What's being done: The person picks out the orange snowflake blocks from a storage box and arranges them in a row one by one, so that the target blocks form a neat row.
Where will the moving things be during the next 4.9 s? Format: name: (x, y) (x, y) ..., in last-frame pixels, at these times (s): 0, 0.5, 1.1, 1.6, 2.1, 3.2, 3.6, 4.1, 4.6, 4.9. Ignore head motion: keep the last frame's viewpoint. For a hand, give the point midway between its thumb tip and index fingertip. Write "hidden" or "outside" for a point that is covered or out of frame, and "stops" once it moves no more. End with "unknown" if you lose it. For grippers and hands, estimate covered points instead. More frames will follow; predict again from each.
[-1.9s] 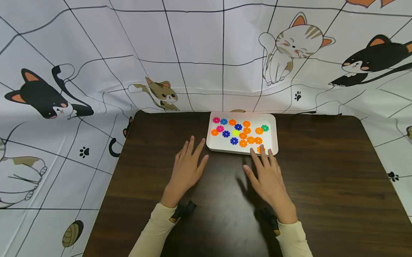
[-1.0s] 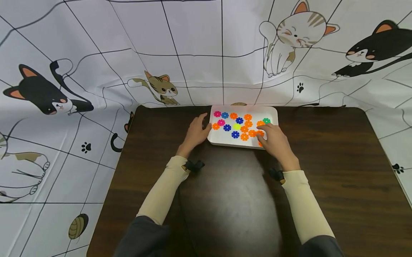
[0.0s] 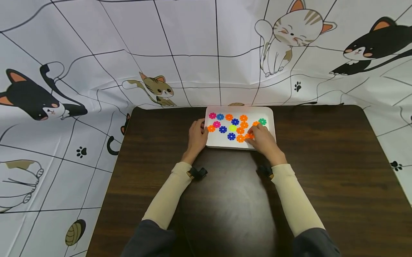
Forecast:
white plastic tray: (240, 128) (230, 132) (219, 133) stops
orange snowflake block: (249, 136) (242, 140) (258, 131) (264, 133) stops
left hand: (204, 124) (195, 127) (184, 130) stops
right hand: (245, 137) (239, 139) (254, 131) (261, 132) (262, 132) (241, 138) (234, 142) stops

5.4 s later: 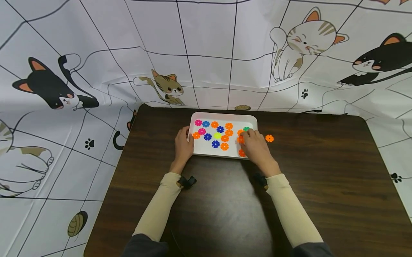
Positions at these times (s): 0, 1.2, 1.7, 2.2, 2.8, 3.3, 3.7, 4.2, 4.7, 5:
orange snowflake block: (241, 140) (274, 135) (279, 138) stops
right hand: (239, 140) (270, 135) (275, 138) (275, 138) (273, 135) (262, 132) (249, 132) (237, 133) stops

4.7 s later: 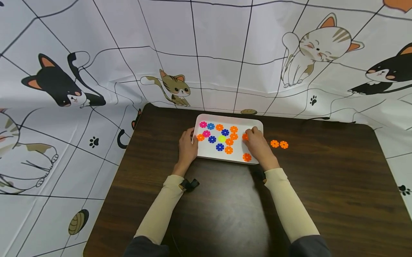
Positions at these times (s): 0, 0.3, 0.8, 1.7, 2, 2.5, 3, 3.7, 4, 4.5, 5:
orange snowflake block: (245, 137) (244, 138) (243, 139) (250, 137) (259, 136) (274, 139) (288, 142) (294, 145) stops
right hand: (242, 137) (243, 138) (243, 139) (248, 136) (256, 136) (271, 138) (284, 141) (291, 145) (290, 145) (285, 143) (266, 145)

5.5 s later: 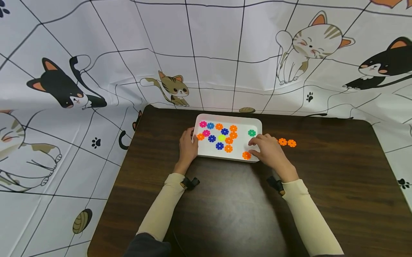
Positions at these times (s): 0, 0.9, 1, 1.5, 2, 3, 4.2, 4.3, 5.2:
orange snowflake block: (247, 156) (247, 155) (246, 155) (245, 152) (245, 147) (269, 141) (298, 144) (299, 144) (301, 145)
right hand: (247, 149) (243, 156) (243, 156) (242, 152) (242, 148) (265, 141) (294, 143) stops

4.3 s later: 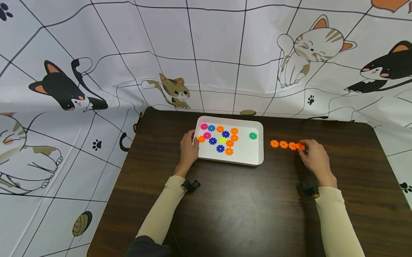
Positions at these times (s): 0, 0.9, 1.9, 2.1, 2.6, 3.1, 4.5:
right hand: (296, 146) (297, 147) (273, 142) (263, 142) (243, 145) (230, 152) (231, 149)

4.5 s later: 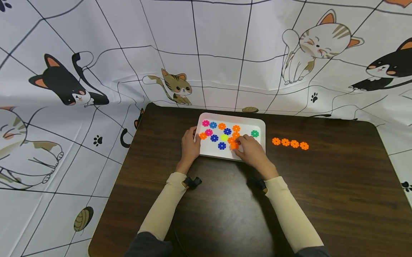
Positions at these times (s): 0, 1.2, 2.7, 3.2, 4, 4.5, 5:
orange snowflake block: (234, 146) (264, 139) (304, 143) (311, 145) (314, 148) stops
right hand: (233, 147) (262, 140) (299, 143) (308, 145) (312, 148) (306, 146) (289, 143)

